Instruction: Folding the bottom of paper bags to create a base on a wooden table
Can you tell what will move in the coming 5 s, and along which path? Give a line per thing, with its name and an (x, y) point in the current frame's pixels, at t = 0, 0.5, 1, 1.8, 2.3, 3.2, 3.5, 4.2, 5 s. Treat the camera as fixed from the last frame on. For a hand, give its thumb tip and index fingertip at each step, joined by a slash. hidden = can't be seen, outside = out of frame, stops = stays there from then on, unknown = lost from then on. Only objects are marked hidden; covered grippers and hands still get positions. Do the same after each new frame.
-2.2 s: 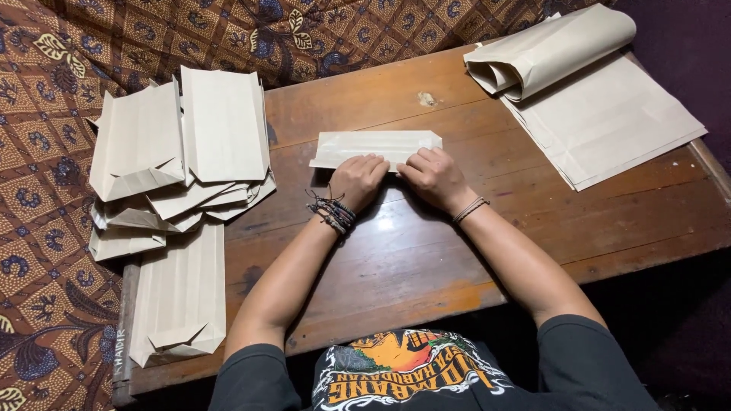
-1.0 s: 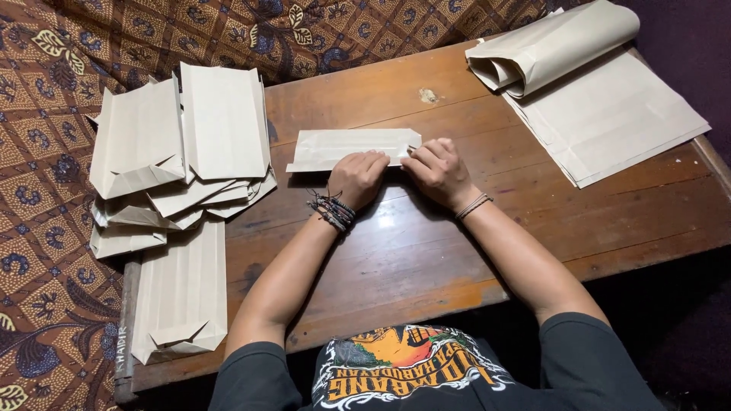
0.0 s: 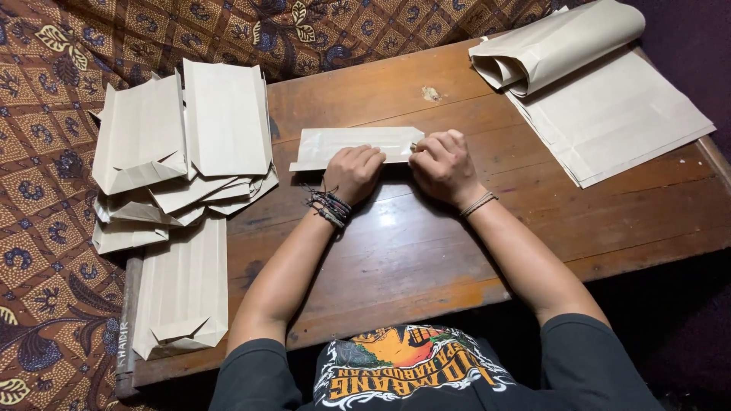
beige paper bag: (359, 148) (382, 144) (407, 143) (425, 140) (433, 136) (415, 133) (411, 151) (423, 156) (432, 147)
left hand: (383, 161)/(383, 157) (375, 158)/(382, 151) (381, 161)/(388, 148) (377, 158)/(385, 139) (372, 156)/(381, 137) (408, 193)/(408, 179) (391, 171)/(393, 154) (390, 178)/(391, 159) (388, 179)/(384, 146)
right hand: (410, 161)/(414, 161) (413, 152)/(413, 152) (418, 154)/(407, 147) (419, 155)/(407, 144) (428, 149)/(416, 137) (430, 154)/(435, 145) (444, 156)/(433, 148) (412, 176)/(414, 159) (412, 179)/(415, 172)

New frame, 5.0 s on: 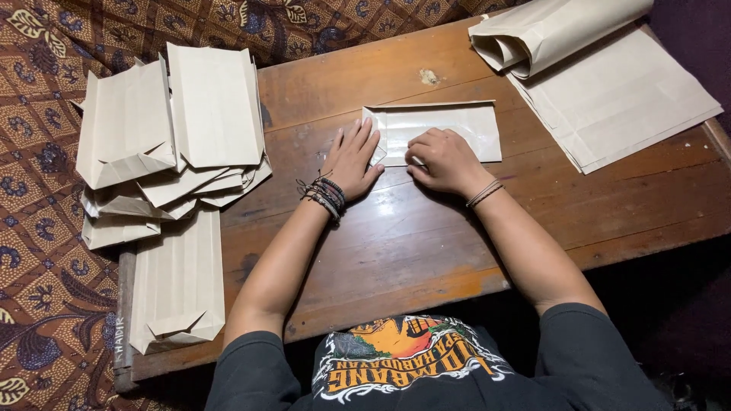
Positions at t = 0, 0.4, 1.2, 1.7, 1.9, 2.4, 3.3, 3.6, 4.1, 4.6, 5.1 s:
beige paper bag: (429, 134) (429, 134) (433, 131) (435, 132) (435, 131) (436, 133) (438, 133) (437, 133) (435, 133) (435, 130) (409, 117)
left hand: (385, 167)/(380, 132) (384, 166)/(380, 133) (386, 160)/(381, 157) (387, 162)/(380, 163) (387, 168)/(380, 161) (385, 169)/(378, 166) (384, 161)/(378, 161) (386, 161)/(383, 159) stops
right hand: (409, 167)/(412, 160) (408, 168)/(408, 160) (404, 165)/(405, 157) (402, 165)/(406, 160) (402, 162)/(405, 161) (399, 166)/(401, 161) (397, 159)/(402, 157) (395, 162)/(401, 159) (400, 166)/(403, 162) (401, 172)/(404, 166) (420, 158)/(417, 157)

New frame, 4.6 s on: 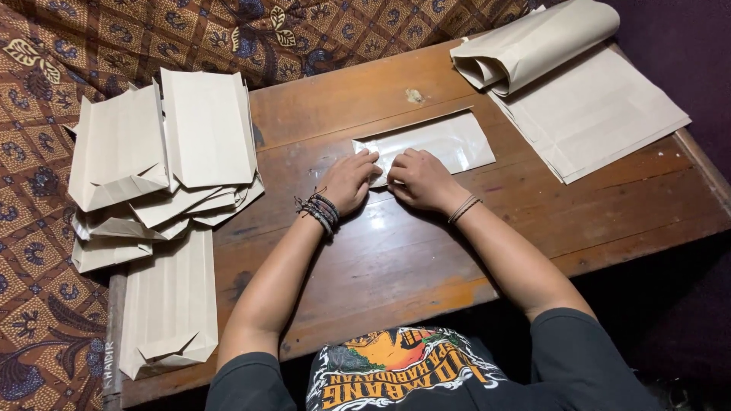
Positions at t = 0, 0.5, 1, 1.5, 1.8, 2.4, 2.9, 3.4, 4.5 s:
beige paper bag: (423, 147) (398, 135) (374, 143) (369, 131) (374, 125) (377, 120) (375, 122) (378, 122) (380, 127)
left hand: (367, 182)/(378, 173) (376, 188)/(379, 173) (394, 193)/(399, 176) (401, 196)/(401, 162) (402, 184)/(406, 155) (401, 180)/(412, 149) (403, 168)/(410, 153) (405, 164)/(405, 157) (401, 167)/(406, 159)
right hand: (391, 187)/(395, 182) (409, 174)/(407, 173) (417, 165)/(411, 145) (413, 173)/(409, 156) (399, 184)/(411, 150) (400, 188)/(412, 152) (402, 195)/(412, 157) (410, 186)/(413, 158) (412, 187)/(405, 164)

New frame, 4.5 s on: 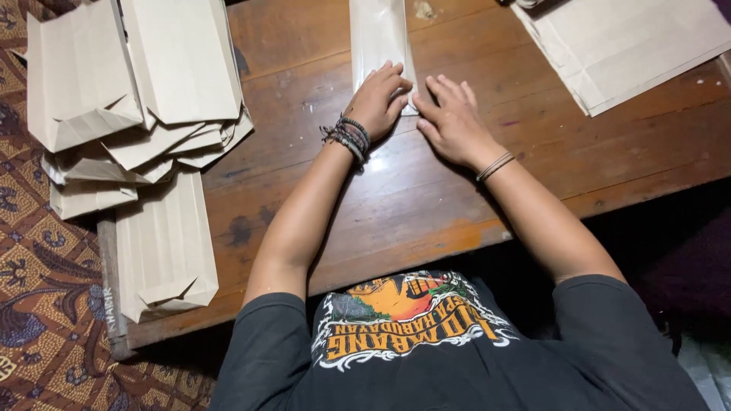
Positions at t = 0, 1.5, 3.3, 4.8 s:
left hand: (406, 98)/(411, 89) (408, 111)/(414, 89) (412, 107)/(412, 80) (409, 92)/(414, 62)
right hand: (417, 122)/(410, 94) (405, 80)/(410, 44) unknown

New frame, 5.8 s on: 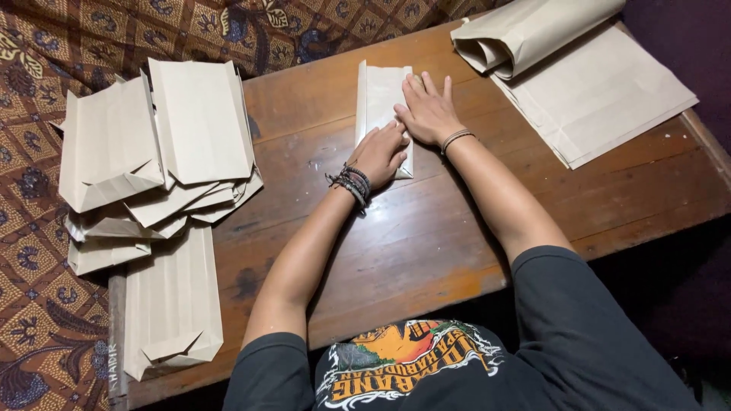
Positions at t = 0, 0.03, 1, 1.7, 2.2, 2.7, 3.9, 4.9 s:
beige paper bag: (385, 121) (385, 120) (385, 118) (384, 119) (386, 122) (384, 116) (395, 131) (415, 137)
left hand: (406, 153)/(406, 145) (406, 153)/(407, 144) (404, 152)/(408, 126) (408, 148)/(409, 127) (407, 147)/(409, 141) (413, 197)/(413, 170) (384, 163)/(390, 154) (379, 158)/(380, 151)
right hand: (395, 103)/(404, 79) (395, 102)/(404, 78) (395, 84)/(408, 61) (404, 177)/(410, 145) (418, 174)/(412, 160) (419, 168)/(410, 158) (396, 159)/(393, 154) (400, 151)/(399, 151)

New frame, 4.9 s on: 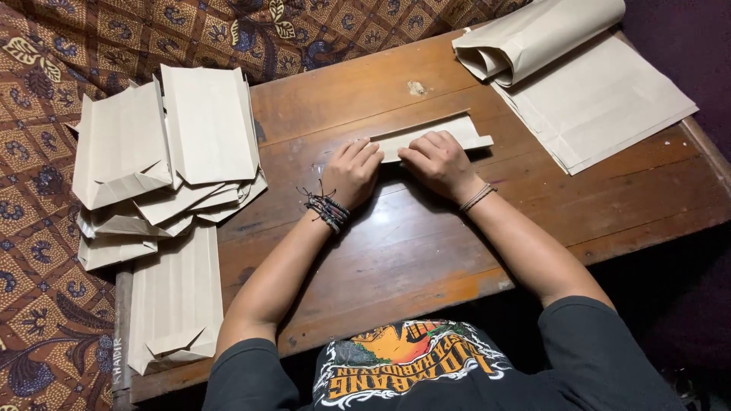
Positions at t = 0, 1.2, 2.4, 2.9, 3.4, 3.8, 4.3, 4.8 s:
beige paper bag: (418, 140) (406, 152) (395, 152) (391, 154) (383, 155) (379, 158) (374, 156) (371, 157)
right hand: (403, 154)/(402, 154) (396, 165)/(404, 166) (396, 166)/(404, 166) (395, 167)/(403, 169) (395, 168)/(403, 169) (395, 170)/(402, 171) (395, 169)/(402, 170) (395, 166)/(399, 165)

